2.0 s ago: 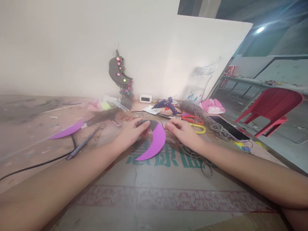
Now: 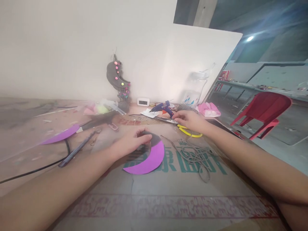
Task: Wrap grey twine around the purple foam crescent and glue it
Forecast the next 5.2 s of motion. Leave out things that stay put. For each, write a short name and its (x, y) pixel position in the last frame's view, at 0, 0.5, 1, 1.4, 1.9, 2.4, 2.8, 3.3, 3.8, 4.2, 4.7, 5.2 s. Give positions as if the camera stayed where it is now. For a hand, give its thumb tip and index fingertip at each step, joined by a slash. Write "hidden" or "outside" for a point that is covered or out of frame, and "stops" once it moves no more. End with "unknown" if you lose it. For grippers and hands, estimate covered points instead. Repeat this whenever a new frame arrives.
small pink-handled snips: (113, 126) (127, 121) (141, 116) (154, 111) (169, 136) (168, 139) (168, 140) (168, 140) (168, 140) (174, 134) (171, 137) (176, 136)
right hand: (175, 120)/(173, 120) (113, 127)/(115, 128) unknown

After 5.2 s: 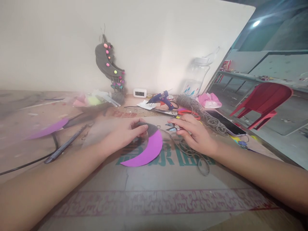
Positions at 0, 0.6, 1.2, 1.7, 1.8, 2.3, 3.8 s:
purple foam crescent partly wrapped in twine: (154, 144) (155, 144) (152, 126) (159, 113) (160, 119) (156, 124) (158, 120)
small pink-handled snips: (174, 127) (116, 108) (102, 124) stops
left hand: (149, 126)/(147, 131) (149, 128)/(147, 130) (140, 113)/(138, 121) (135, 109)/(134, 109) (137, 112)/(141, 120) (142, 115)/(140, 127) (144, 119)/(141, 126)
right hand: (177, 130)/(167, 123) (122, 110)/(113, 106) (155, 103)/(155, 110) (159, 122)/(161, 121) (164, 123)/(165, 119) (163, 127)/(161, 123) (160, 104)/(162, 103)

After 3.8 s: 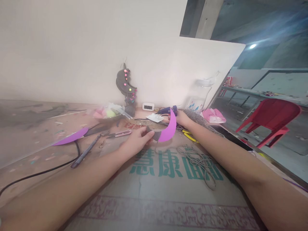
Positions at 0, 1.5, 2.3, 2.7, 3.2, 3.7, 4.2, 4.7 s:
blue hot glue gun: (167, 111) (181, 143) (180, 142) (179, 143) (179, 143) (179, 143) (180, 142) (181, 140)
right hand: (167, 118)/(169, 117) (175, 150)/(180, 148) (174, 149)/(181, 148) (174, 149)/(181, 149) (174, 149)/(181, 149) (174, 149)/(181, 148) (174, 148)/(180, 147) (176, 146)/(180, 145)

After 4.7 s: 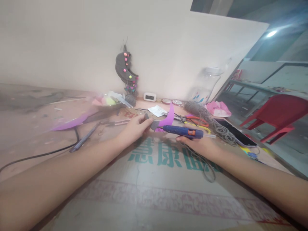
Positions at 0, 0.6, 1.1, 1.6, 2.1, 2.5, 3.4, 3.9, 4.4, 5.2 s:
purple foam crescent partly wrapped in twine: (166, 121) (165, 122) (165, 123) (165, 126) (165, 123) (165, 125) (170, 128) (170, 128) (168, 125) (162, 112)
grey twine: (200, 160) (200, 160) (200, 160) (200, 160) (200, 160) (200, 160) (200, 160) (200, 160) (200, 160) (193, 138)
blue hot glue gun: (182, 131) (184, 129) (185, 128) (186, 127) (192, 127) (189, 127) (199, 92) (168, 93) (168, 95) (169, 102)
left hand: (153, 119)/(146, 127) (153, 120)/(146, 126) (154, 120)/(148, 127) (154, 121)/(148, 128) (154, 119)/(150, 125) (154, 119)/(149, 125) (157, 123)/(151, 130) (157, 122)/(150, 130) (155, 119)/(149, 127) (152, 117)/(152, 123)
right hand: (177, 137)/(181, 136) (176, 135)/(182, 134) (178, 133)/(181, 131) (178, 132)/(182, 131) (182, 133)/(184, 132) (180, 132)/(183, 131) (192, 97)/(188, 104) (167, 98)/(167, 100) unknown

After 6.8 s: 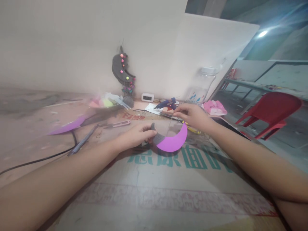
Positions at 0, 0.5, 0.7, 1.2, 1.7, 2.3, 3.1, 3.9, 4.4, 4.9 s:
purple foam crescent partly wrapped in twine: (171, 144) (168, 135) (169, 133) (170, 136) (163, 119) (167, 117) (167, 118) (169, 116) (166, 124) (169, 132)
grey twine: (193, 141) (191, 145) (190, 149) (190, 151) (183, 143) hidden hidden hidden hidden hidden
left hand: (157, 133)/(155, 138) (153, 126)/(151, 131) (154, 126)/(152, 132) (154, 127)/(152, 132) (149, 118)/(147, 125) (154, 127)/(155, 117) (152, 126)/(153, 119) (151, 123)/(151, 109) (148, 115)/(146, 122) (152, 119)/(148, 127)
right hand: (173, 114)/(174, 116) (169, 117)/(163, 114) (165, 124)/(159, 121) (164, 126)/(165, 130) (169, 121)/(168, 123) (166, 120)/(168, 128) (165, 121)/(168, 130) (167, 119)/(168, 128) (167, 128)/(164, 118) (165, 126)/(163, 126)

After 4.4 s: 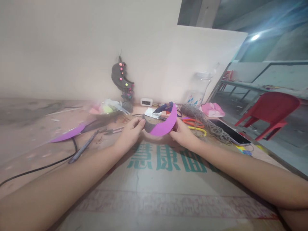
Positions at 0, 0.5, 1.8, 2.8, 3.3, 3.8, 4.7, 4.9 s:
purple foam crescent partly wrapped in twine: (165, 128) (167, 136) (164, 125) (168, 122) (162, 122) (160, 125) (162, 122) (162, 122)
left hand: (147, 120)/(144, 127) (150, 124)/(147, 132) (147, 121)/(145, 129) (151, 124)/(149, 124) (155, 131)/(156, 134) (157, 134)/(156, 135) (145, 122)/(145, 129) (151, 126)/(149, 132)
right hand: (165, 132)/(162, 122) (163, 130)/(162, 131) (168, 126)/(163, 123) (162, 130)/(161, 126) (164, 125)/(167, 130) (162, 129)/(164, 132) (163, 126)/(165, 131) (164, 125)/(165, 130)

